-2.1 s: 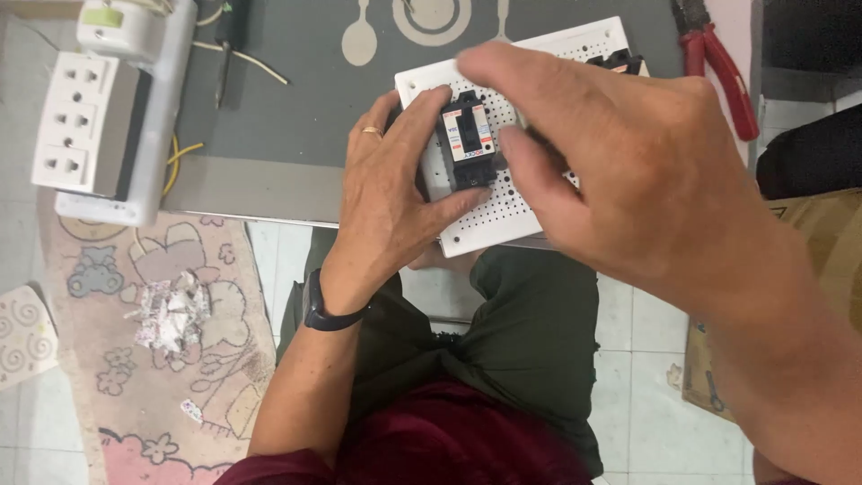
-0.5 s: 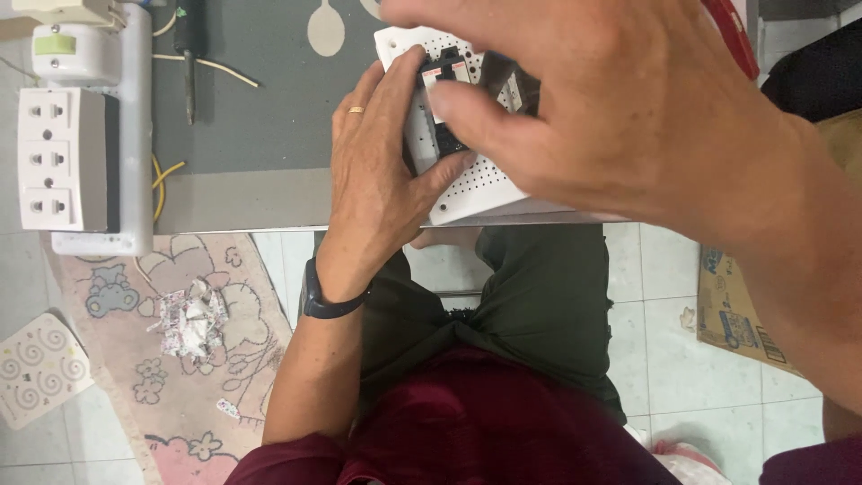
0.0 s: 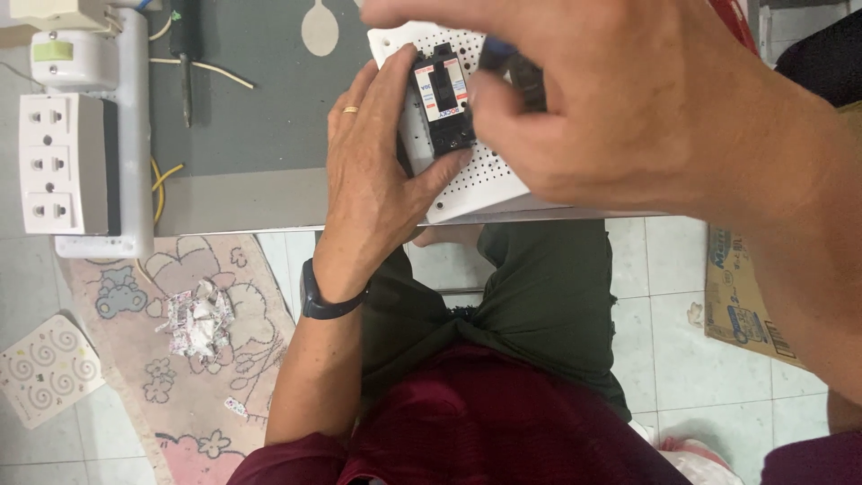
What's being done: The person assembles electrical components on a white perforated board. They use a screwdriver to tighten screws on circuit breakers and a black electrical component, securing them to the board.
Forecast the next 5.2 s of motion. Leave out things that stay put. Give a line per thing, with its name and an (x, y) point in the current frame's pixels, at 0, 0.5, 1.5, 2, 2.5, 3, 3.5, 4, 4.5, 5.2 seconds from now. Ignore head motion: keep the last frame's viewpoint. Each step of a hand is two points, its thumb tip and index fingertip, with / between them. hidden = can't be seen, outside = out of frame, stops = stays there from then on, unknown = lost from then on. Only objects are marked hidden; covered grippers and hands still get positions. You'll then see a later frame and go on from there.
black screwdriver with blue cap: (498, 59) (510, 46) (504, 62) (498, 76) (496, 65) (500, 49) (504, 72) hidden hidden hidden
right hand: (502, 67)/(386, 21) (489, 35)/(422, 11) (484, 45)/(417, 6) (471, 60)/(391, 24) (510, 63)/outside (491, 76)/outside (451, 50)/(436, 3) (464, 72)/(445, 40) (483, 59)/(406, 54) (465, 60)/(437, 23)

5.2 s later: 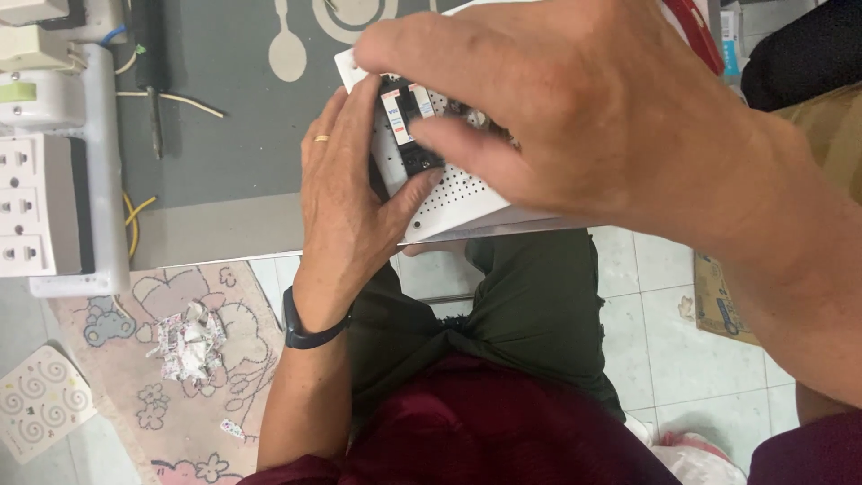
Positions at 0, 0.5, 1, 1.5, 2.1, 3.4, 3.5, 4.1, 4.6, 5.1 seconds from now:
black screwdriver with blue cap: hidden (502, 103) (594, 72) (575, 76) (552, 63) (593, 76) (566, 85) (544, 82) (563, 58) (576, 60)
left hand: (436, 171)/(373, 79) (441, 169)/(375, 81) (438, 171)/(374, 80) (442, 169)/(375, 76) (441, 170)/(376, 81) (492, 396)/(478, 365) (462, 334)/(465, 319) (441, 175)/(395, 66) (440, 174)/(393, 70) (441, 176)/(402, 70)
right hand: (425, 92)/(391, 60) (444, 62)/(444, 71) (551, 35)/(542, 27) (504, 44)/(514, 32) (490, 40)/(494, 14) (575, 40)/(515, 14) (525, 65)/(485, 16) (546, 83)/(453, 50) (526, 73)/(537, 36) (512, 52)/(508, 12)

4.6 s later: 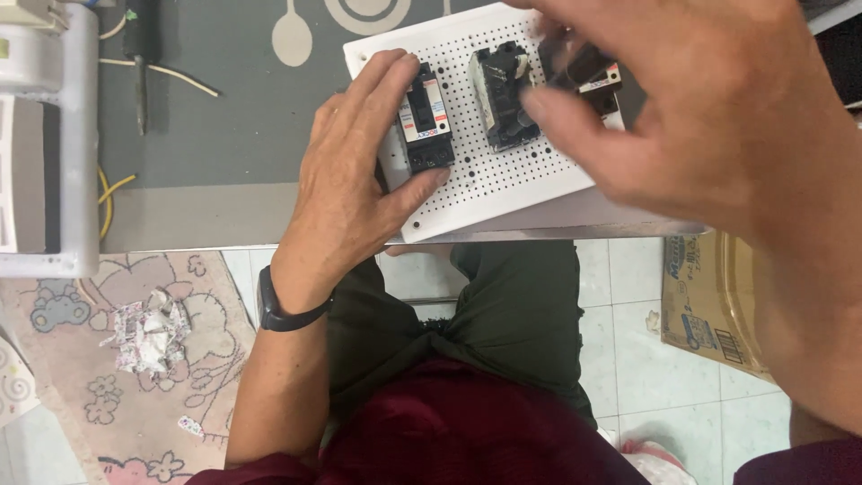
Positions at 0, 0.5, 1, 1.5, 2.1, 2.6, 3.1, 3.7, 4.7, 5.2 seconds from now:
black screwdriver with blue cap: (582, 67) (595, 70) (587, 86) (575, 100) (572, 98) (584, 88) (592, 71) (666, 75) (627, 55) (597, 90)
right hand: (543, 79)/(560, 42) (532, 56)/(534, 16) (549, 65)/(529, 47) (577, 88)/(502, 40) (554, 72)/(515, 48) (578, 83)/(514, 8) (550, 80)/(584, 69) (612, 18)/(674, 54) (584, 48)/(598, 31) (609, 52)/(537, 26)

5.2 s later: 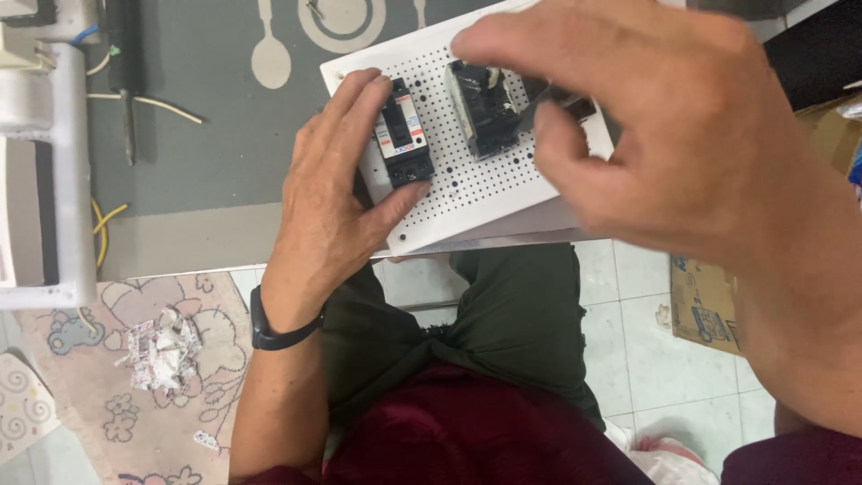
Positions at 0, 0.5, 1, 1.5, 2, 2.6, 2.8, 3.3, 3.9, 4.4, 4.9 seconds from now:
black screwdriver with blue cap: (552, 100) (592, 73) (592, 75) (574, 98) (593, 77) (595, 84) (594, 84) (586, 94) (584, 95) (580, 92) (592, 77)
right hand: (561, 62)/(485, 41) (571, 56)/(511, 32) (551, 67)/(520, 40) (566, 91)/(508, 36) (554, 77)/(525, 1) (553, 85)/(524, 20) (553, 72)/(532, 41) (568, 83)/(522, 23) (560, 77)/(531, 54) (564, 88)/(527, 36) (555, 88)/(525, 17)

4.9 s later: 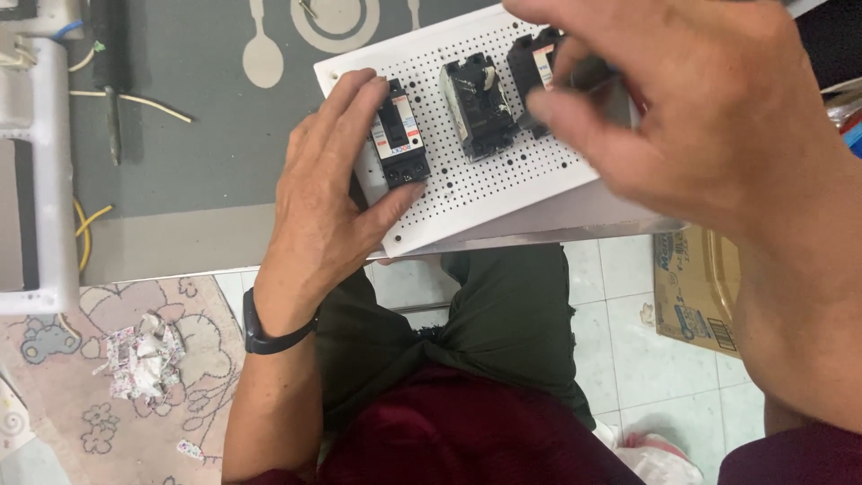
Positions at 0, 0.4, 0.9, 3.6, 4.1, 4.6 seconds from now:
black screwdriver with blue cap: (587, 78) (661, 56) (669, 69) hidden (641, 56) (640, 56)
right hand: (550, 88)/(523, 18) (583, 29)/(641, 44) (633, 28)/(637, 10) unknown

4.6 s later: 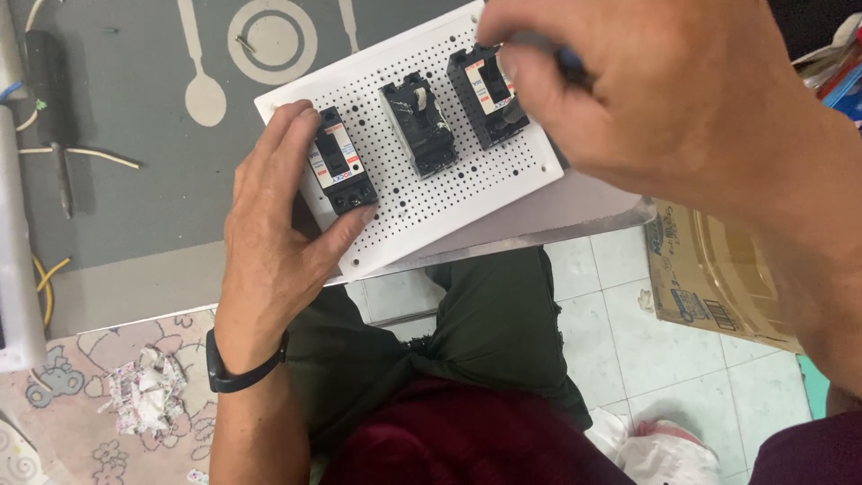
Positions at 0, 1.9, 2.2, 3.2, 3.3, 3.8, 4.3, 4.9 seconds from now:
black screwdriver with blue cap: (555, 67) (563, 73) (547, 54) (563, 71) (558, 79) (567, 51) (571, 44) (568, 57)
right hand: (523, 29)/(508, 44) (545, 89)/(499, 49) (513, 71)/(522, 53) (537, 75)/(530, 51) (546, 77)/(512, 36) (530, 56)/(544, 12) (512, 76)/(554, 34) (548, 64)/(541, 35)

